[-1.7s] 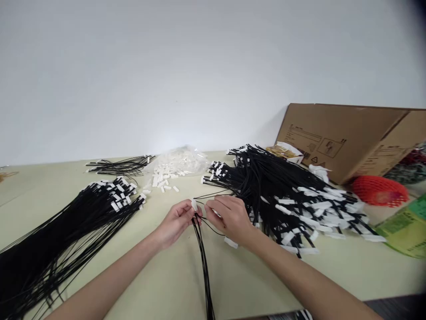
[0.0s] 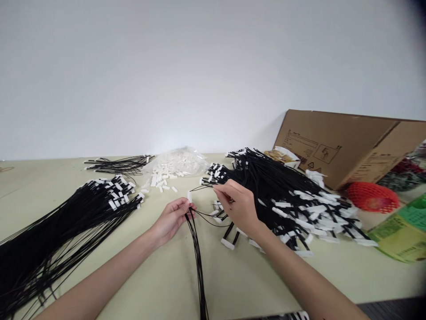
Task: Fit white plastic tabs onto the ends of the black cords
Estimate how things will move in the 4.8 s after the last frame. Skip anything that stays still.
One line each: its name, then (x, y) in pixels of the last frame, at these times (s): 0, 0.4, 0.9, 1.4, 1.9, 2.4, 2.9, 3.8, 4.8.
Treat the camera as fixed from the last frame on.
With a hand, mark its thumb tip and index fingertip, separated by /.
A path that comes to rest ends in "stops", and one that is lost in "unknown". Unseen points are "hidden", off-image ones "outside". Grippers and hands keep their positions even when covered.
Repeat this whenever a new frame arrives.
bunch of black cords with white tabs: (194, 233) (194, 235) (193, 232) (195, 236) (193, 236) (193, 236) (193, 237) (193, 238) (183, 236)
left hand: (193, 203)/(193, 207) (197, 208)/(199, 214) (196, 208)/(197, 213) (197, 209)/(199, 215) (197, 211)/(199, 219) (197, 212)/(199, 219) (196, 211)/(197, 216) (197, 211)/(196, 216) (192, 202)/(197, 211)
right hand: (219, 191)/(214, 192) (212, 201)/(208, 204) (212, 204)/(209, 207) (212, 204)/(209, 209) (211, 207)/(209, 212) (210, 208)/(208, 212) (211, 208)/(209, 213) (213, 209)/(210, 214) (208, 211)/(205, 216)

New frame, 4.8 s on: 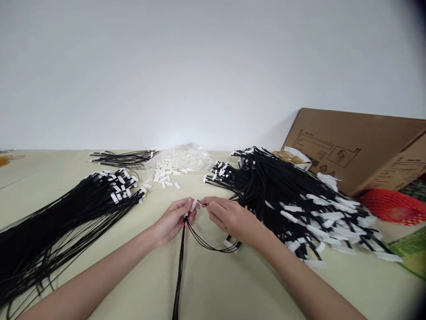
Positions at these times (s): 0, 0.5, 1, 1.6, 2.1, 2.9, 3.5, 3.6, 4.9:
bunch of black cords with white tabs: (184, 235) (185, 237) (183, 239) (182, 236) (187, 231) (193, 237) (188, 239) stops
left hand: (194, 199)/(199, 209) (198, 202)/(201, 212) (197, 203)/(196, 216) (196, 202)/(197, 214) (187, 192)/(191, 201) (194, 200)/(198, 201) (193, 199)/(197, 200) (193, 197)/(197, 199) (196, 196)/(200, 200)
right hand: (211, 210)/(208, 215) (211, 211)/(208, 216) (207, 211)/(203, 215) (203, 209)/(196, 203) (198, 217)/(190, 214) (199, 215)/(193, 213) (197, 217)/(190, 217) (204, 207)/(198, 206) (210, 202)/(215, 214)

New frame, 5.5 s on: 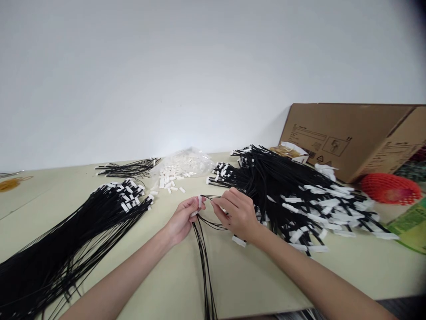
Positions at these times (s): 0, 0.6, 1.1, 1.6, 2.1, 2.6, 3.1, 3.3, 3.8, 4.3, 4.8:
left hand: (201, 198)/(205, 202) (205, 202)/(207, 206) (205, 201)/(208, 203) (204, 201)/(207, 207) (205, 201)/(207, 208) (204, 203)/(205, 212) (204, 202)/(206, 212) (204, 202)/(206, 212) (204, 202)/(207, 208) stops

